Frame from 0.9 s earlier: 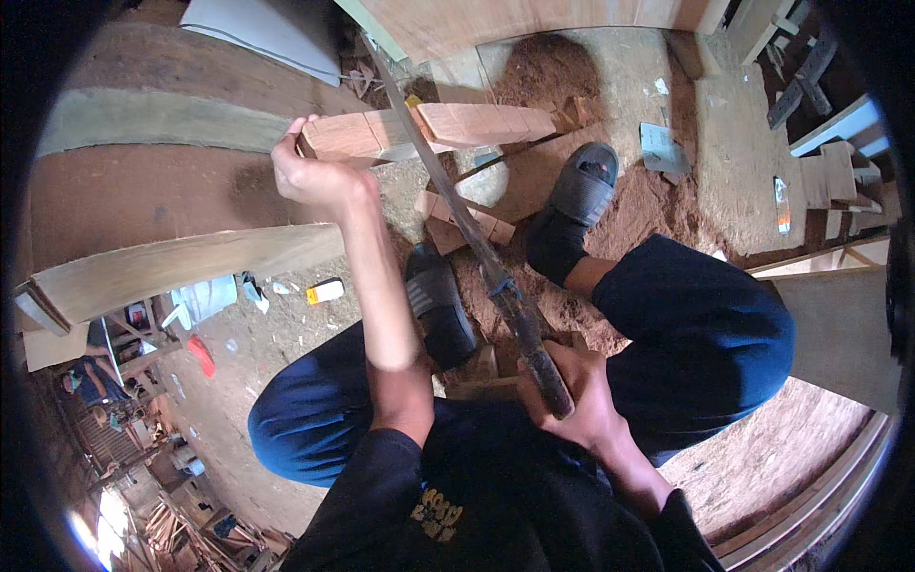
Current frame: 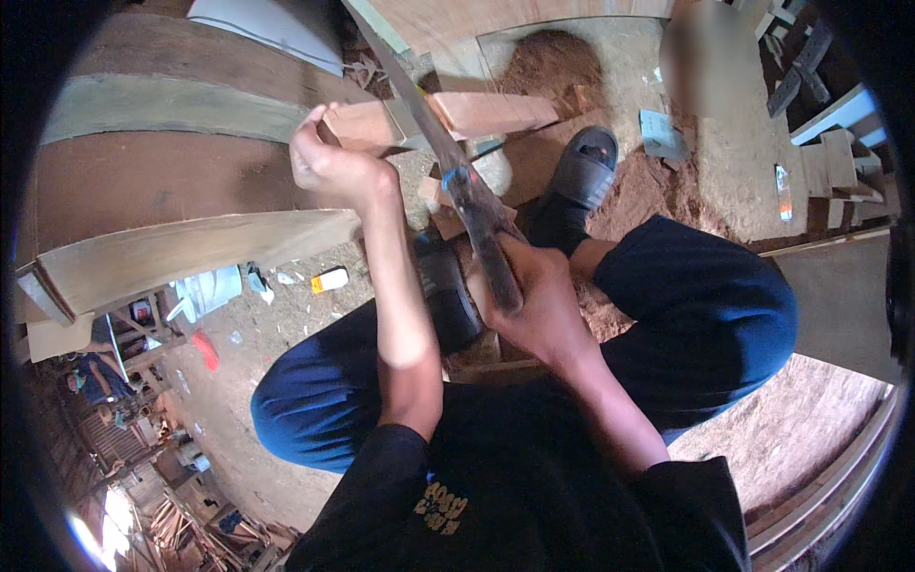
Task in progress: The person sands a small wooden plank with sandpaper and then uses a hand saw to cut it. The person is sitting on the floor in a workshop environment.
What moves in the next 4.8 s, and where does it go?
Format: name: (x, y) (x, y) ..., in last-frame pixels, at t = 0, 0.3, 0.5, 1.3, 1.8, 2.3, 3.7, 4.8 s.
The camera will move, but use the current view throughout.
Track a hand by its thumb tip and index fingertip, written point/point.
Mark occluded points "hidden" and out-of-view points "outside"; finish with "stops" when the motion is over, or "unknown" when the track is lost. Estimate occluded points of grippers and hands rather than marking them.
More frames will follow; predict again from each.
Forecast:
hand saw with dark handle: (446, 154) (446, 159) (460, 214) (493, 238) (484, 196) (484, 224) (503, 181) (472, 184)
left hand: (307, 124)/(321, 106) (300, 127)/(315, 108) (296, 132)/(309, 111) (285, 137)/(296, 119) (287, 129)/(301, 104) (270, 142)/(297, 110) (325, 130)/(353, 102) (283, 131)/(306, 107)
right hand: (484, 278)/(493, 273) (476, 296)/(491, 286) (496, 341)/(506, 333) (541, 374)/(551, 361) (530, 330)/(540, 321) (530, 359)/(538, 351) (526, 323)/(536, 308) (516, 321)/(522, 313)

